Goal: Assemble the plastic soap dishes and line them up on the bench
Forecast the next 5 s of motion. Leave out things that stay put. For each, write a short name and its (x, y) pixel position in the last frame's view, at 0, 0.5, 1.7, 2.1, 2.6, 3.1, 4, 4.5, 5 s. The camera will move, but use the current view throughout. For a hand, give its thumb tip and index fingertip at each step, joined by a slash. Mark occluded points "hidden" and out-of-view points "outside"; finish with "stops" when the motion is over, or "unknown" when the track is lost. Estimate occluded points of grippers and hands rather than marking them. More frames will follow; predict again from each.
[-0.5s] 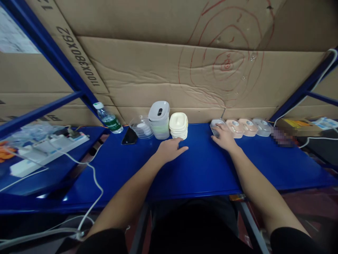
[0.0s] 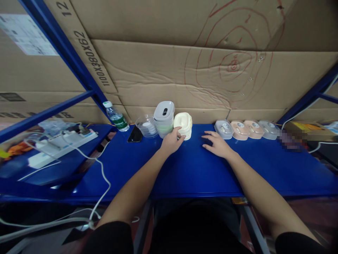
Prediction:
cream soap dish base: (183, 122) (193, 127) (192, 153) (193, 153) (193, 153) (193, 154) (193, 159) stops
gray slotted soap dish tray: (164, 111) (164, 111) (164, 111) (165, 111) (164, 110) (163, 106) (196, 140) (192, 147) (192, 150)
left hand: (184, 136)/(181, 128) (187, 142)/(183, 135) (178, 131)/(175, 129) (166, 122)/(163, 117) (167, 122)/(162, 118) (166, 121)/(162, 118) (188, 152)/(188, 146) (182, 156)/(188, 146) (181, 157)/(189, 147)
right hand: (203, 145)/(201, 137) (204, 143)/(203, 131) (200, 152)/(210, 155) (200, 152)/(209, 154) (200, 152)/(209, 154) (200, 152)/(208, 154) (210, 132)/(205, 133) (202, 146)/(198, 140) (203, 151)/(200, 145)

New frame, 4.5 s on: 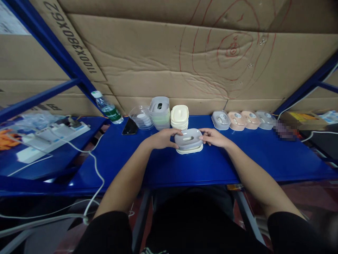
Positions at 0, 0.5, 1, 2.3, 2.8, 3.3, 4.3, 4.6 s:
gray slotted soap dish tray: (189, 139) (189, 142) (189, 144) stops
clear soap dish lid: (141, 115) (141, 115) (141, 115) (139, 115) hidden hidden (189, 134) (188, 139)
left hand: (178, 147)/(184, 137) (178, 149)/(185, 138) (178, 153)/(185, 138) (148, 118)/(135, 114) unknown
right hand: (198, 138)/(195, 132) (199, 143)/(197, 137) (199, 146)/(198, 140) (198, 144)/(198, 140) (198, 144)/(198, 140) (198, 144)/(198, 140) (196, 148)/(194, 124) (196, 148)/(192, 130)

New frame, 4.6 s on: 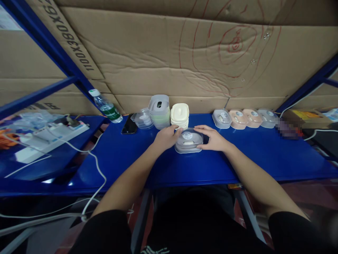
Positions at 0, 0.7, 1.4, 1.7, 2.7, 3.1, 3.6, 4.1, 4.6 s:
gray slotted soap dish tray: (189, 145) (191, 144) (193, 140) (206, 129) (206, 122) (206, 119) stops
clear soap dish lid: (189, 138) (191, 140) (193, 137) (206, 126) (205, 120) (206, 117) stops
cream soap dish base: (180, 112) (180, 112) (180, 112) (180, 112) (180, 112) (180, 113) (179, 114) (186, 119) (193, 127)
left hand: (182, 128)/(180, 132) (184, 134)/(179, 139) (188, 135)/(182, 133) (191, 145)/(185, 134) (189, 141)/(188, 132) (184, 134)/(184, 126) (184, 133)/(182, 126) (180, 127)/(179, 121) (181, 127)/(183, 124)
right hand: (197, 147)/(192, 128) (200, 150)/(194, 132) (202, 146)/(196, 129) (210, 137)/(214, 125) (204, 129)/(204, 125) (200, 133)/(202, 124) (198, 138)/(198, 127) (197, 138)/(197, 125) (204, 127)/(206, 130)

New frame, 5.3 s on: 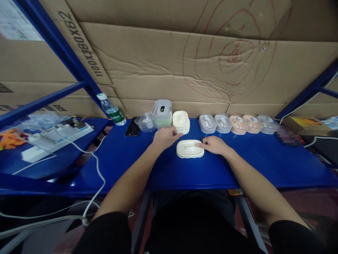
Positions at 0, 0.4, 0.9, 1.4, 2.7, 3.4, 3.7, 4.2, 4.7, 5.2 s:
gray slotted soap dish tray: (162, 109) (162, 107) (161, 99) (197, 129) (191, 143) (190, 148) stops
clear soap dish lid: (146, 121) (146, 121) (146, 121) (146, 121) (146, 121) (146, 121) (146, 120) (146, 120) (132, 107) (190, 134)
left hand: (180, 134)/(174, 136) (162, 119)/(160, 117) (161, 116)/(159, 115) (182, 125)/(180, 131) (183, 140)/(179, 142) (169, 121)/(167, 122) (151, 120)/(147, 120) (149, 118)/(145, 119) (122, 107)/(129, 110) (181, 122)/(181, 131)
right hand: (197, 145)/(206, 149) (197, 146)/(207, 149) (198, 143)/(203, 144) (207, 133)/(208, 134) (199, 141)/(208, 150) (197, 146)/(209, 152) (198, 146)/(209, 151) (198, 146)/(209, 151) (198, 143)/(206, 148) (205, 134)/(204, 138)

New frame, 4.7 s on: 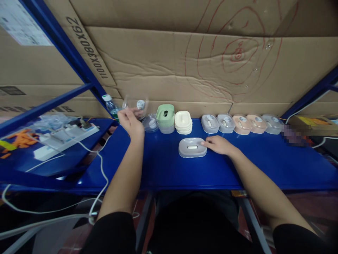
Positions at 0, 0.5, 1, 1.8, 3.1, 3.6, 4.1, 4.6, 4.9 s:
gray slotted soap dish tray: (192, 147) (192, 148) (192, 148) (194, 149) (207, 144) (234, 144) (270, 149) (281, 146) (277, 140)
clear soap dish lid: (136, 107) (193, 134) (193, 139) (194, 144) (207, 140) (234, 141) (270, 146) (282, 142) (277, 137)
left hand: (126, 107)/(132, 111) (184, 122)/(183, 131) (192, 137)/(186, 133) (192, 144)/(183, 146) (193, 143)/(191, 137) (191, 142)/(190, 137) (165, 118)/(161, 115) (169, 121)/(163, 118) (167, 121)/(165, 120)
right hand: (201, 143)/(209, 148) (208, 134)/(207, 138) (205, 134)/(213, 142) (202, 140)/(210, 149) (211, 150)/(209, 140) (232, 143)/(228, 136) (268, 145)/(270, 141) (280, 140)/(280, 137) (266, 130)/(269, 127)

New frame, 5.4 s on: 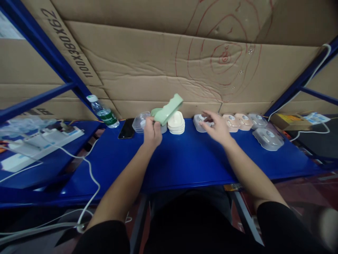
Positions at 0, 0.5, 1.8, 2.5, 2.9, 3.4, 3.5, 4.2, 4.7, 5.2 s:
green slotted soap dish tray: (168, 110) (189, 133) (148, 146) (148, 146) (148, 146) (155, 145) (155, 145) (188, 143) (187, 146) (183, 149)
cream soap dish base: (176, 120) (176, 120) (176, 121) (194, 135) (190, 145) (188, 149) (186, 150) (185, 157) stops
left hand: (158, 120)/(158, 119) (177, 128)/(179, 129) (175, 134)/(178, 124) (180, 140)/(183, 140) (177, 144)/(183, 143) (164, 152)/(160, 136) (163, 151)/(159, 137) (192, 155)/(192, 132) (183, 159)/(186, 137) (179, 165)/(180, 143)
right hand: (201, 123)/(202, 111) (196, 131)/(198, 133) (186, 144)/(185, 140) (202, 126)/(203, 129) (198, 145)/(204, 144) (195, 145)/(202, 145) (193, 145)/(200, 145) (192, 136)/(195, 141) (194, 142)/(192, 146) (193, 142)/(187, 144)

